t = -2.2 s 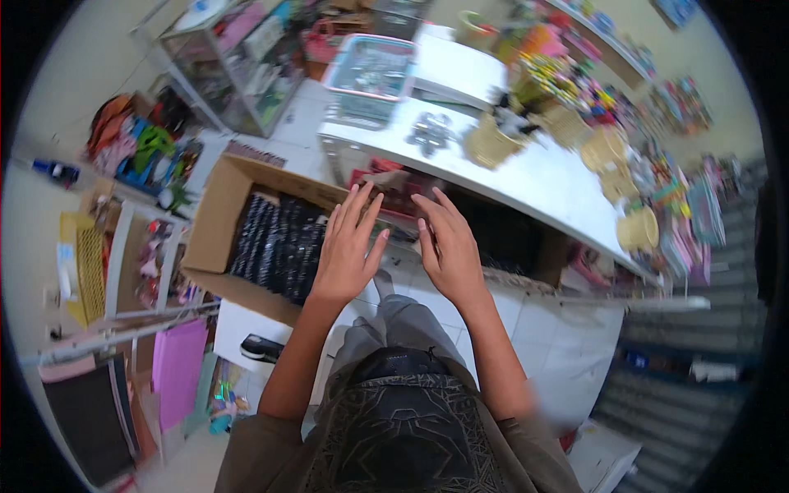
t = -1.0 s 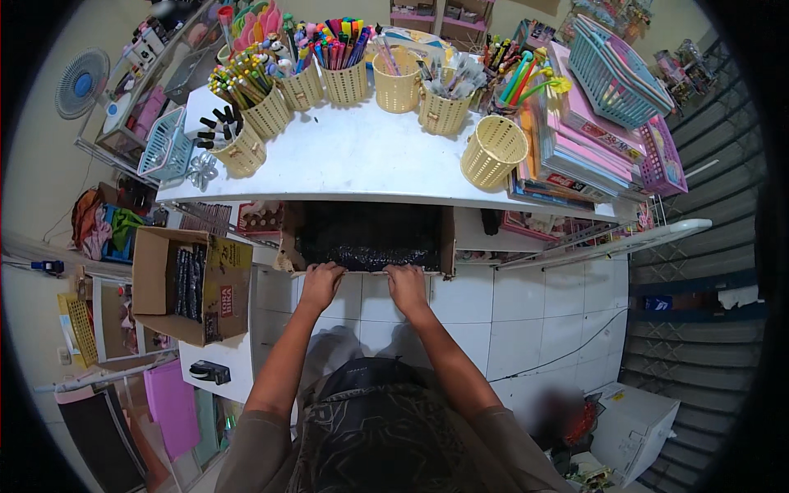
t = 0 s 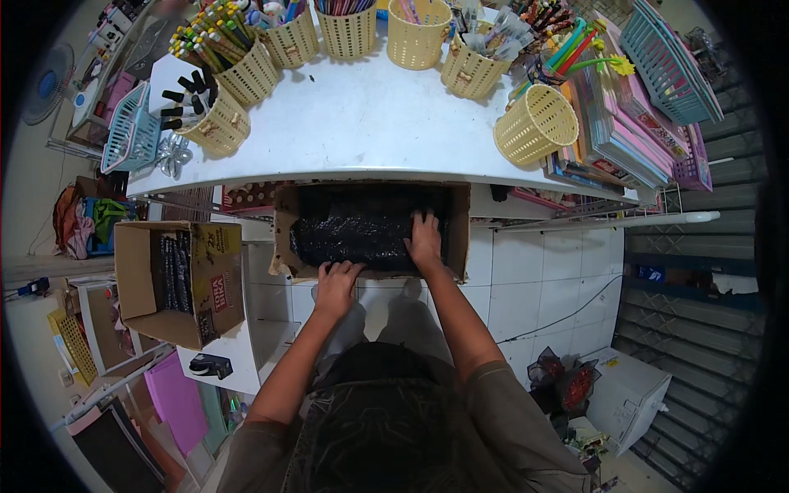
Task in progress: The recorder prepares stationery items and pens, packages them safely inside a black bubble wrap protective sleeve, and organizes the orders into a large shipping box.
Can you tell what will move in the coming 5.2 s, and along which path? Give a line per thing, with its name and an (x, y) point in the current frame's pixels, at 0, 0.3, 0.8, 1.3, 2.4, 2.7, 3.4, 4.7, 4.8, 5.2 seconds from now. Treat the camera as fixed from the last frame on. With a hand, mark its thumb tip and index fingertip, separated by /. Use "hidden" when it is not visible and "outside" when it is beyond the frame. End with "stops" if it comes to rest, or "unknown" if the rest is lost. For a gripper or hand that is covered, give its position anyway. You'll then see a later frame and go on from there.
shallow brown cardboard box with torn edges: (370, 232) (373, 227) (373, 225) (368, 212) (367, 221) stops
black bubble wrap sheet: hidden hidden hidden hidden (378, 134) (371, 122) (376, 119) (360, 104) stops
left hand: (351, 279)/(362, 264) (360, 282)/(372, 255) (366, 274)/(378, 254) (366, 244)/(374, 236) (343, 104)/(334, 82) (364, 118)/(375, 95) (367, 147)/(358, 96) (204, 151)/(194, 145) (200, 142)/(190, 131) (218, 136)/(207, 115)
right hand: (407, 237)/(411, 211) (416, 231)/(421, 218) (421, 252)/(426, 244) (422, 212)/(426, 206) (446, 130)/(461, 128) (444, 133)/(445, 123) (382, 140)/(396, 96) (240, 134)/(233, 105) (232, 122)/(223, 95) (223, 116)/(220, 94)

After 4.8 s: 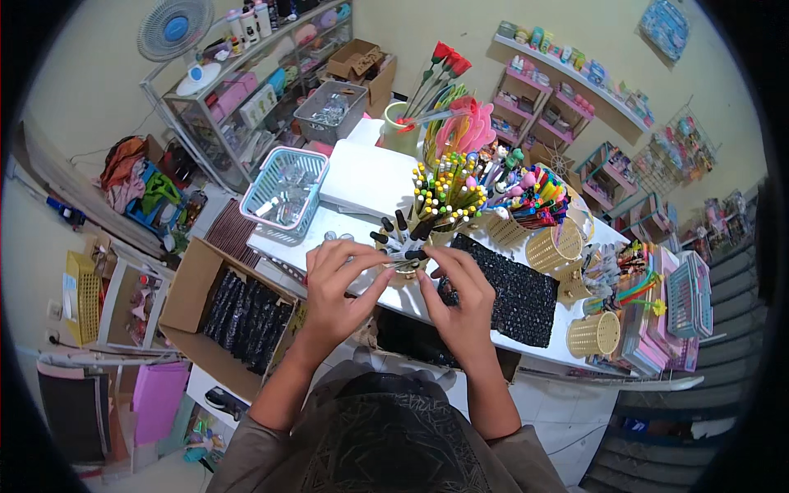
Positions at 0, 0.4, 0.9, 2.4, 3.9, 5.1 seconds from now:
white marker with black cap: (407, 260) (409, 253) (468, 271) (483, 311) (506, 317) (506, 317)
left hand: (390, 275)/(387, 264) (397, 271)/(398, 251) (426, 278)/(437, 258) (444, 324)/(456, 306) (449, 302)/(464, 286) (465, 319)/(473, 306)
right hand: (424, 275)/(427, 251) (419, 267)/(423, 246) (502, 284)/(506, 264) (495, 313)/(499, 305) (528, 318)/(534, 303) (518, 319)/(521, 312)

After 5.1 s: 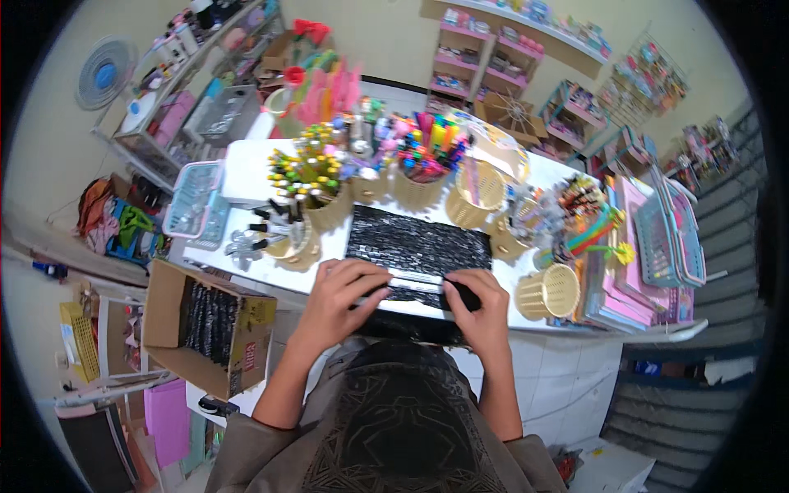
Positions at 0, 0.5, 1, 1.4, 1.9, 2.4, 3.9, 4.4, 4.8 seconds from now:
white marker with black cap: hidden hidden (279, 246) (289, 248) (379, 257) (423, 278) (422, 278) (418, 277) (412, 275)
left hand: (381, 294)/(385, 279) (276, 263)/(266, 238) (276, 260)/(272, 238) (287, 263)/(284, 240) (337, 268)/(337, 250) (385, 290)/(391, 278) (397, 291)/(407, 273) stops
right hand: (447, 286)/(450, 277) (319, 274)/(317, 257) (285, 257)/(278, 238) (291, 259)/(284, 235) (430, 270)/(430, 250) (460, 294)/(460, 283) (438, 301)/(440, 275) (429, 310)/(432, 300) (425, 301)/(430, 295)

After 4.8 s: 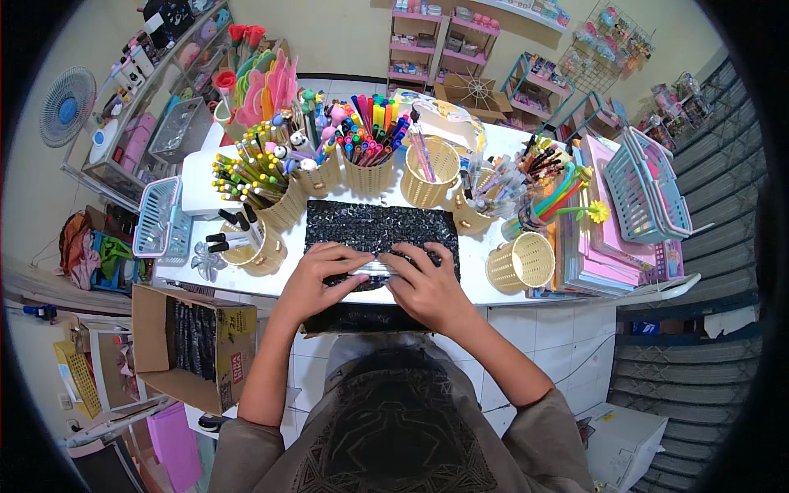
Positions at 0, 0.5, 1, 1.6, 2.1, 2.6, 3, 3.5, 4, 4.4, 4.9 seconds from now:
black bubble wrap sheet: (381, 243) (380, 243) (381, 237) (381, 235) (382, 234) (381, 234) (380, 232) stops
white marker with black cap: (376, 264) (381, 263) (383, 265) (385, 262) (387, 256) (386, 250) hidden hidden hidden hidden hidden
left hand: (362, 281)/(371, 259) (368, 290)/(374, 255) (370, 282)/(379, 257) (369, 272)/(373, 259) (370, 265)/(370, 255) (369, 258)/(370, 250) (369, 254)/(368, 250) (371, 243)/(361, 242) (372, 259)/(371, 240) (369, 249)/(369, 236) (369, 239)/(366, 234)
right hand: (393, 289)/(397, 282) (393, 283)/(398, 273) (393, 281)/(396, 272) (401, 277)/(402, 265) (410, 276)/(399, 261) (410, 267)/(404, 251) (409, 264)/(406, 248) (406, 262)/(404, 243) (405, 263)/(403, 241) (410, 251)/(403, 236) (410, 252)/(408, 235)

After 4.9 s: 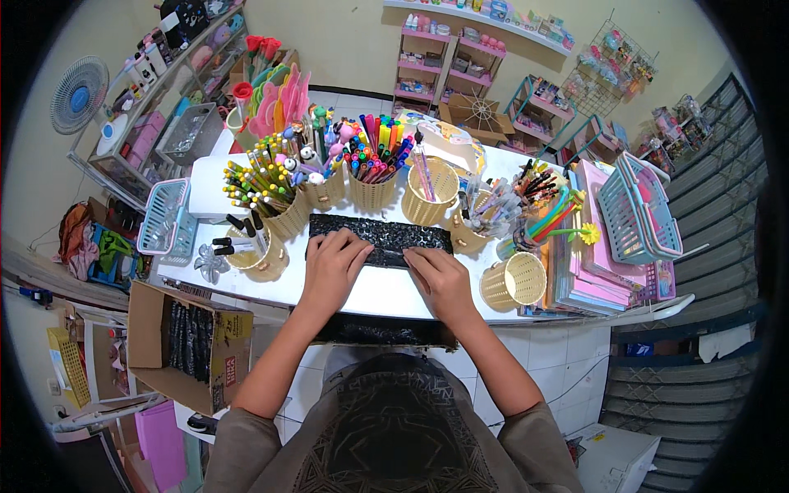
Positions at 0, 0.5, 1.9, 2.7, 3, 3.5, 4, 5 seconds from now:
black bubble wrap sheet: (381, 242) (380, 239) (376, 253) (377, 246) (377, 241) (378, 237) (374, 270) (230, 436)
left hand: (368, 253)/(366, 248) (371, 254)/(362, 242) (348, 257)/(356, 245) (366, 253)/(364, 236) (370, 255)/(369, 223) (366, 248)/(374, 222) (375, 288)/(382, 256) (248, 453)/(237, 443)
right hand: (407, 268)/(406, 251) (409, 264)/(408, 244) (401, 268)/(397, 246) (394, 262)/(392, 233) (391, 257)/(393, 222) (386, 253)/(390, 219) (396, 285)/(388, 249) (223, 430)/(201, 403)

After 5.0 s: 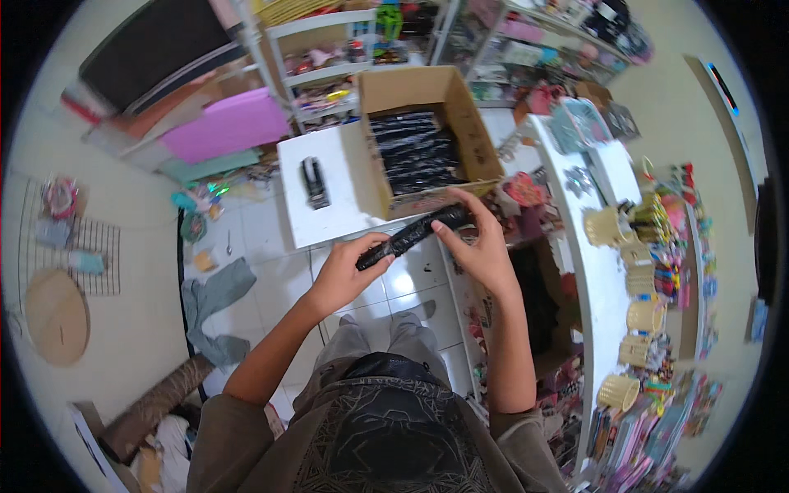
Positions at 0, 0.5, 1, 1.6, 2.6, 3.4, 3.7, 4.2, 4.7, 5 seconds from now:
black bubble wrap sheet: (412, 234) (317, 214) (315, 200) (315, 201) (314, 200) (393, 153) (415, 147) (439, 148) (430, 152) (410, 153)
strip of clear tape: hidden hidden (330, 203) (329, 209) (334, 228) hidden hidden hidden hidden hidden
left hand: (390, 260)/(388, 240) (316, 235)/(311, 232) (318, 217)/(313, 217) (319, 216)/(315, 215) (319, 219)/(314, 216) (387, 172)/(383, 159) (407, 167)/(405, 152) (428, 159)/(432, 152) (421, 170)/(417, 158) (395, 167)/(389, 154)
right hand: (432, 227)/(446, 192) (339, 215)/(344, 215) (326, 201)/(332, 200) (329, 209)/(330, 211) (337, 227)/(336, 226) (394, 159)/(403, 135) (413, 150)/(424, 130) (439, 150)/(461, 138) (434, 144)/(435, 152) (413, 147)/(419, 154)

